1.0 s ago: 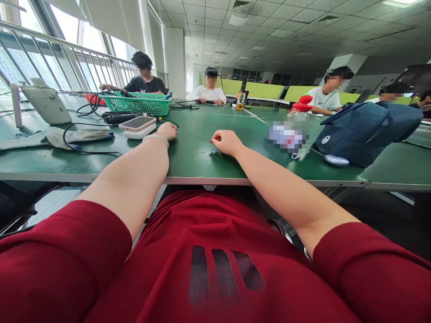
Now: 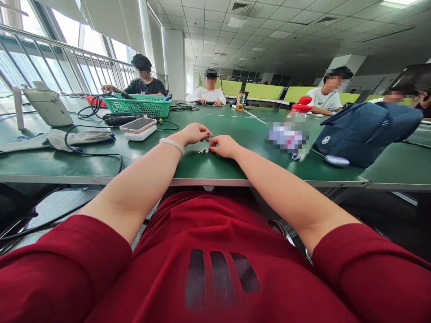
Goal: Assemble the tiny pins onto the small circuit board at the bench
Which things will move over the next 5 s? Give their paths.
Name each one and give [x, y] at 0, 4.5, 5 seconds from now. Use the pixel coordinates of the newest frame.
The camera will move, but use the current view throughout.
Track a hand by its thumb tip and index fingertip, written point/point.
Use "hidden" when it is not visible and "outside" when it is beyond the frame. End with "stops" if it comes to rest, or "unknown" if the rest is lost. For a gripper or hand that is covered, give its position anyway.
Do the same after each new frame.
small circuit board: [207, 138] [206, 152] [206, 152]

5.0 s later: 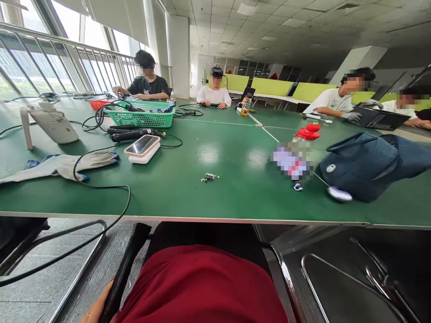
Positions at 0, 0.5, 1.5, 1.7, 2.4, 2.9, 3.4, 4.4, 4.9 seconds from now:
small circuit board: [210, 177] [210, 177] [210, 177] [210, 177] [213, 168] [212, 170] [208, 166] [212, 165] [212, 164]

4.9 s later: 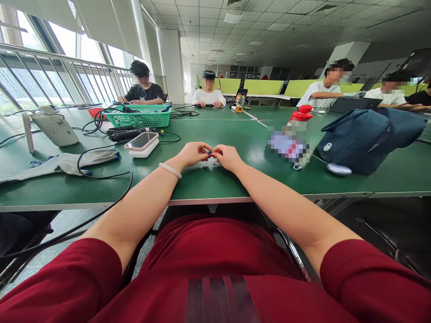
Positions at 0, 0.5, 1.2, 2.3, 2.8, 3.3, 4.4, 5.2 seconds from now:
small circuit board: [209, 152] [210, 152] [209, 151] [205, 152] [204, 154] [205, 151] [209, 156] [208, 162]
right hand: [212, 154]/[213, 156] [212, 153]/[212, 155] [210, 153]/[212, 159] [204, 168]/[202, 165] [205, 166]/[203, 168] [203, 167]/[202, 168] [216, 152]/[217, 154] [212, 153]/[214, 155]

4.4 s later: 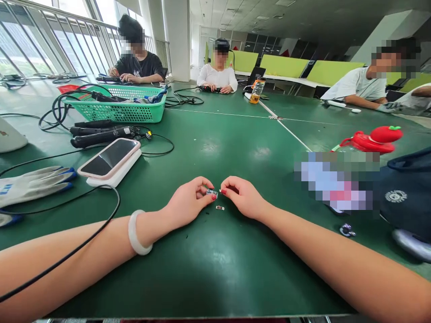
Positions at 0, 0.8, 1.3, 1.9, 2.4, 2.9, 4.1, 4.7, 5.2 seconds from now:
small circuit board: [211, 193] [210, 201] [208, 203] [209, 198] [210, 198] [210, 199] [211, 203] [211, 199] [205, 180]
tiny metal pin: [220, 208] hidden hidden hidden [220, 195] [223, 198] [213, 195] [212, 191] hidden
left hand: [216, 196]/[212, 190] [214, 206]/[208, 201] [213, 210]/[207, 204] [213, 200]/[210, 196] [212, 199]/[214, 197] [212, 200]/[214, 199] [218, 208]/[215, 206] [218, 202]/[214, 200] [210, 179]/[207, 180]
right hand: [222, 190]/[224, 195] [217, 198]/[219, 202] [214, 202]/[215, 207] [219, 208]/[217, 205] [224, 193]/[222, 200] [228, 192]/[218, 199] [220, 196]/[216, 202] [225, 195]/[212, 195] [216, 211]/[207, 206]

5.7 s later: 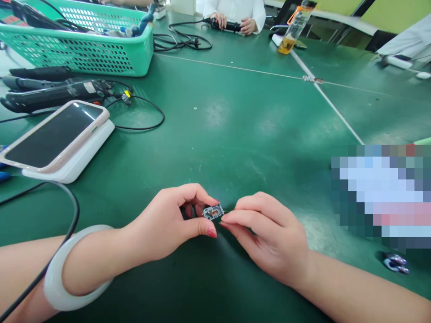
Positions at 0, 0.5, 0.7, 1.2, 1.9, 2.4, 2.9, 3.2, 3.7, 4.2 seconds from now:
small circuit board: [213, 213] [215, 222] [212, 212] [211, 207] [212, 207] [213, 216] [214, 207] [214, 209] [200, 198] hidden
tiny metal pin: hidden [229, 214] [228, 213] [226, 210] [224, 206] [219, 213] hidden hidden hidden hidden
left hand: [219, 226]/[211, 211] [223, 243]/[213, 220] [224, 230]/[213, 211] [221, 219]/[214, 205] [217, 217]/[211, 206] [219, 229]/[214, 217] [216, 211]/[220, 202] [217, 209]/[225, 198] [213, 202]/[219, 192] [150, 158]/[156, 162]
right hand: [230, 220]/[221, 222] [234, 227]/[220, 231] [235, 218]/[219, 215] [226, 213]/[225, 219] [234, 202]/[233, 209] [228, 212]/[222, 217] [226, 214]/[221, 206] [220, 217]/[221, 211] [219, 211]/[222, 207] [236, 195]/[233, 199]

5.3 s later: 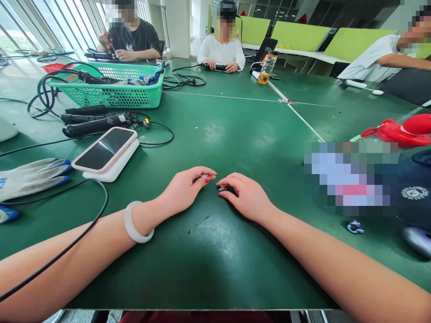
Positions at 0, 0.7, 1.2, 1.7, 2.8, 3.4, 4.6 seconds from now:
small circuit board: [204, 178] [205, 177] [208, 178] [214, 186] [207, 184] stops
left hand: [209, 176]/[215, 175] [206, 178]/[213, 172] [212, 185]/[214, 175] [216, 190]/[222, 177] [210, 189]/[220, 187] [210, 184]/[216, 179] [210, 185]/[217, 180]
right hand: [221, 191]/[218, 187] [223, 188]/[216, 191] [233, 182]/[218, 181] [225, 185]/[222, 186] [229, 183]/[226, 187] [232, 187]/[226, 190] [225, 189]/[227, 194]

